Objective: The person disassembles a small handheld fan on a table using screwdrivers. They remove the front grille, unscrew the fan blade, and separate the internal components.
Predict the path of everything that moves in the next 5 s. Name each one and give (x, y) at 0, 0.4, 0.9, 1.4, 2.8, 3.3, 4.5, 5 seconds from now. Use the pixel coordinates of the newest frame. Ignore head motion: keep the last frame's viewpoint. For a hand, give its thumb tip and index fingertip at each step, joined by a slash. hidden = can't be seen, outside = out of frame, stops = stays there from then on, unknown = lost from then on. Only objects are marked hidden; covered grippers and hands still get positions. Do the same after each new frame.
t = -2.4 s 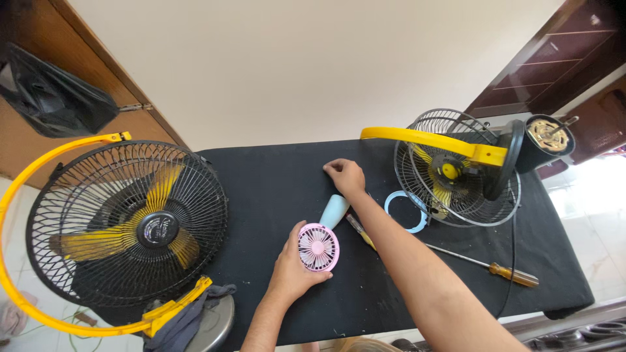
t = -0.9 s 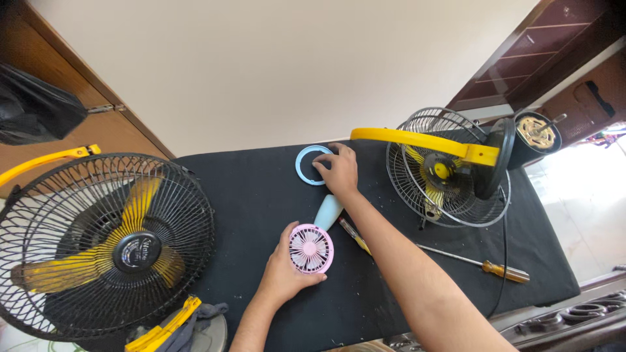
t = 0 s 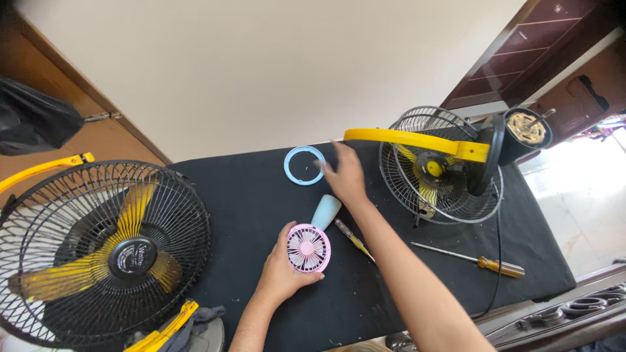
small yellow tester screwdriver with red cap: (353, 239) (345, 237) (362, 208) (355, 226) (349, 220) (340, 208) stops
left hand: (321, 280)/(293, 222) (324, 272)/(295, 217) (298, 286)/(294, 211) (293, 228)/(289, 223) (304, 210)/(294, 214) stops
right hand: (319, 163)/(335, 140) (341, 235)/(346, 221) (379, 204)/(378, 199) (373, 223)/(372, 218) (357, 220)/(359, 212) (338, 209)/(341, 202) (329, 216)/(324, 208) (332, 204)/(336, 196)

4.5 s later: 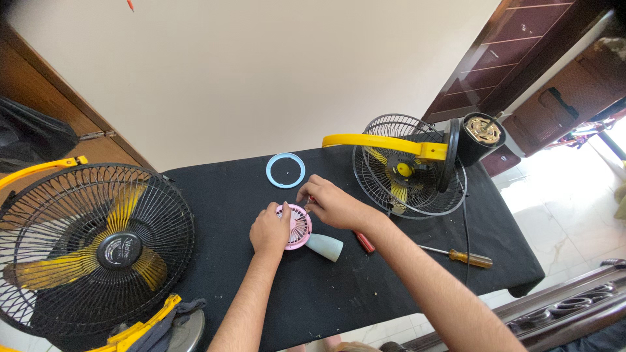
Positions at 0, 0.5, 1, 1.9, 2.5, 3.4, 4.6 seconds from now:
right hand: (307, 208)/(302, 201) (308, 197)/(312, 189) (309, 193)/(300, 183) (305, 204)/(309, 171) (315, 197)/(304, 185) (308, 196)/(309, 181) (309, 203)/(317, 186)

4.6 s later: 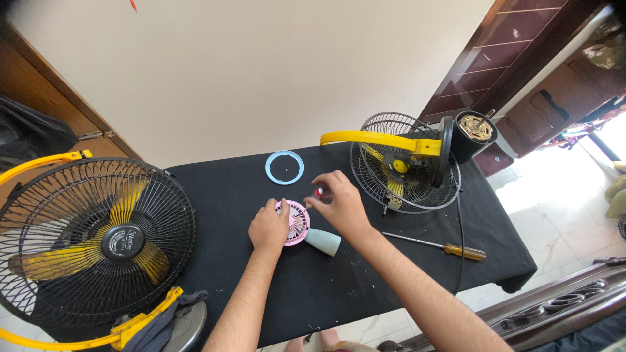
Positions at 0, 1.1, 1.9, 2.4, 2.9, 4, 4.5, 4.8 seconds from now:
right hand: (307, 200)/(314, 183) (310, 190)/(312, 178) (311, 188)/(314, 172) (311, 189)/(309, 181) (309, 190)/(307, 178) (307, 195)/(304, 184) (308, 198)/(305, 179) (315, 194)/(310, 168)

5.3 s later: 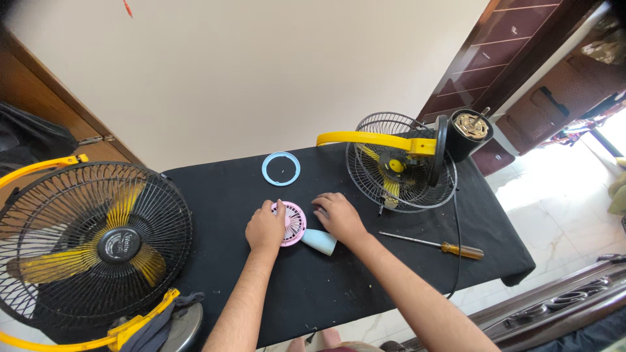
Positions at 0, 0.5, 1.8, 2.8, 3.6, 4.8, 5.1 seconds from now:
small yellow tester screwdriver with red cap: (322, 211) hidden (330, 229) (330, 229) hidden (336, 199) (327, 200)
tiny silver screw: hidden hidden (302, 209) (289, 174) (280, 173) stops
left hand: (281, 202)/(273, 208) (282, 202)/(274, 209) (282, 202)/(275, 210) (280, 204)/(273, 212) (293, 215)/(267, 207) (313, 255)/(293, 205) (314, 256)/(293, 206)
right hand: (316, 212)/(314, 202) (306, 214)/(303, 210) (303, 214)/(302, 208) (290, 175)/(293, 174) (305, 206)/(307, 207) (342, 199)/(350, 189) (330, 201)/(336, 192)

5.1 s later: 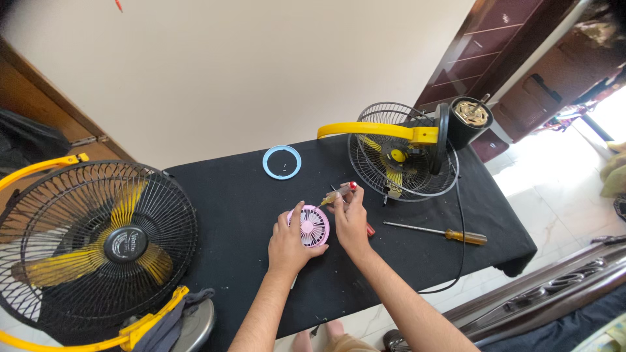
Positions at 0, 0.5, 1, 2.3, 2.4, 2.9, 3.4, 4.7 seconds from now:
small yellow tester screwdriver with red cap: (336, 195) (332, 194) (329, 196) (326, 202) (328, 200) (335, 199) (332, 198) (330, 206)
right hand: (338, 196)/(344, 187) (329, 198)/(334, 188) (326, 200)/(326, 193) (313, 198)/(318, 188) (318, 197)/(321, 189) (336, 195)/(328, 187) (332, 200)/(337, 192) (338, 213)/(340, 206)

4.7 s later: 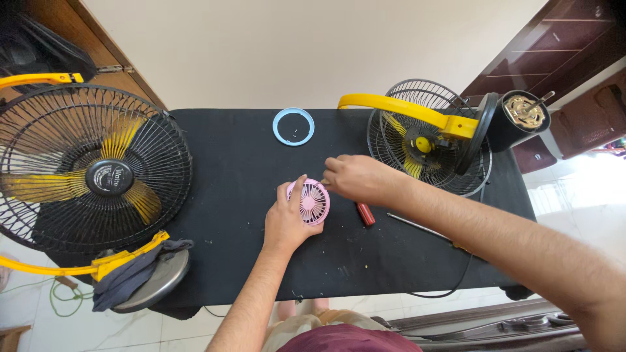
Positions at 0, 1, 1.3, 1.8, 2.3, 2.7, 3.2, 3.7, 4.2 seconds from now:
right hand: (336, 190)/(339, 184) (342, 190)/(335, 184) (330, 189)/(338, 181) (335, 187)/(336, 173) (335, 190)/(337, 176) (328, 188)/(332, 179) (331, 182)/(330, 177) (332, 182)/(329, 177) (328, 182)/(325, 178)

